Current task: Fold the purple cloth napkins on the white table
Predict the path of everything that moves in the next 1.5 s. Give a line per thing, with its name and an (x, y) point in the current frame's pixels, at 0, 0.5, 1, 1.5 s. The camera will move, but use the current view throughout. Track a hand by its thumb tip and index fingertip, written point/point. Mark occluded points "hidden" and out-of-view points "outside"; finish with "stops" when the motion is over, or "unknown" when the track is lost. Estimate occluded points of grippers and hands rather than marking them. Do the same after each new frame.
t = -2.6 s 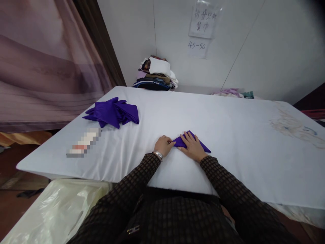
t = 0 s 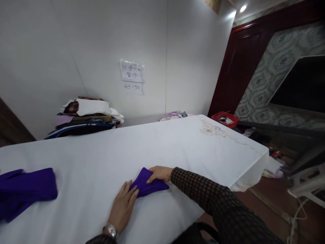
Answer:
purple cloth napkin: (146, 184) (147, 189) (161, 191) (171, 188)
left hand: (137, 192)/(138, 187) (139, 190)/(140, 183) (154, 190)/(152, 191) (165, 189)/(164, 186)
right hand: (146, 185)/(144, 180) (151, 189)/(147, 181) (165, 192)/(158, 184) (178, 189)/(170, 179)

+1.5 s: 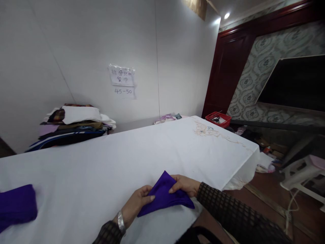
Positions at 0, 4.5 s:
purple cloth napkin: (164, 195) (183, 132)
left hand: (157, 197)/(157, 193) (165, 180)/(167, 180)
right hand: (171, 195)/(163, 185) (186, 138)/(187, 134)

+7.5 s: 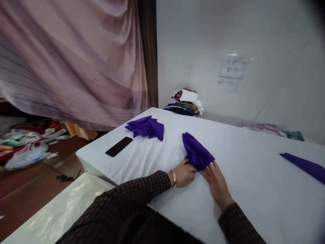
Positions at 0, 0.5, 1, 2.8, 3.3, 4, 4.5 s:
purple cloth napkin: (197, 152) (203, 156) (205, 160) (212, 165) (209, 173) (207, 171) (226, 124)
left hand: (193, 176)/(193, 176) (199, 168)/(196, 157) (198, 165)/(194, 163) unknown
right hand: (210, 166)/(209, 158) (208, 166)/(216, 157) (208, 165)/(209, 163) (246, 165)/(239, 170) (256, 192)/(251, 184) (238, 205)/(231, 195) (291, 130)/(285, 128)

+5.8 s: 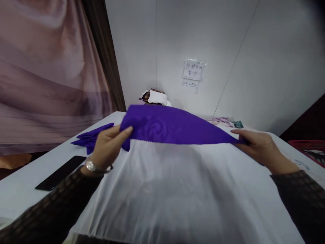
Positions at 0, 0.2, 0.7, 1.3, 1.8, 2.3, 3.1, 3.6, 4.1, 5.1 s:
purple cloth napkin: (170, 127) (176, 149) (179, 167) (179, 178) (178, 165) (179, 167) (180, 168) (179, 166) (174, 165) (174, 164)
left hand: (131, 130)/(132, 128) (139, 168)/(139, 171) (146, 200)/(144, 207) (132, 188)/(135, 191) (147, 151)/(149, 152) (145, 153)/(143, 150) (145, 155)/(144, 156) (143, 153)/(142, 155) (149, 155)/(147, 153) (170, 198)/(172, 181)
right hand: (234, 142)/(231, 133) (224, 164)/(217, 160) (235, 195)/(227, 192) (243, 183)/(242, 181) (207, 152)/(208, 145) (207, 152)/(208, 147) (207, 151)/(209, 147) (205, 150)/(206, 146) (196, 153)/(196, 147) (195, 189)/(197, 174)

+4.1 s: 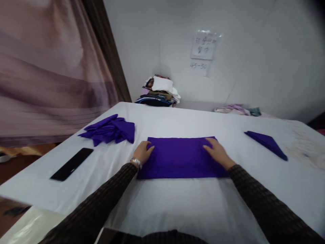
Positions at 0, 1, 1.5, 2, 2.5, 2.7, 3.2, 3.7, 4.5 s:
left hand: (154, 147)/(152, 145) (176, 191)/(178, 174) (174, 191)/(177, 176) (174, 190)/(176, 175) (174, 191)/(176, 174) (174, 191)/(175, 173) (175, 191)/(175, 173) (178, 194)/(177, 174) (143, 185)/(138, 170)
right hand: (205, 146)/(205, 139) (203, 185)/(205, 168) (227, 162)/(228, 158) (231, 165)/(229, 159) (231, 167)/(228, 161) (225, 165)/(222, 160) (182, 192)/(183, 172) (201, 184)/(202, 166) (183, 192)/(182, 173)

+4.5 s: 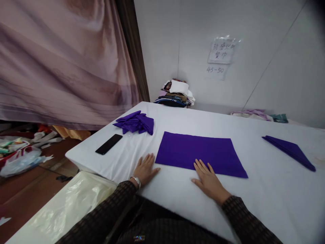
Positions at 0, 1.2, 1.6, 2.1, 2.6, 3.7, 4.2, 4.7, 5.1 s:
purple cloth napkin: (199, 153) (199, 153) (199, 153) (199, 153) (199, 153) (193, 149) stops
left hand: (159, 168)/(155, 156) (186, 147)/(184, 140) unknown
right hand: (192, 179)/(192, 164) (192, 154)/(194, 144) (200, 143)/(203, 138) (197, 146)/(198, 139) (199, 144)/(201, 137) (231, 141)/(229, 142) (229, 138)/(229, 139) (232, 139)/(229, 141) (229, 138)/(229, 142)

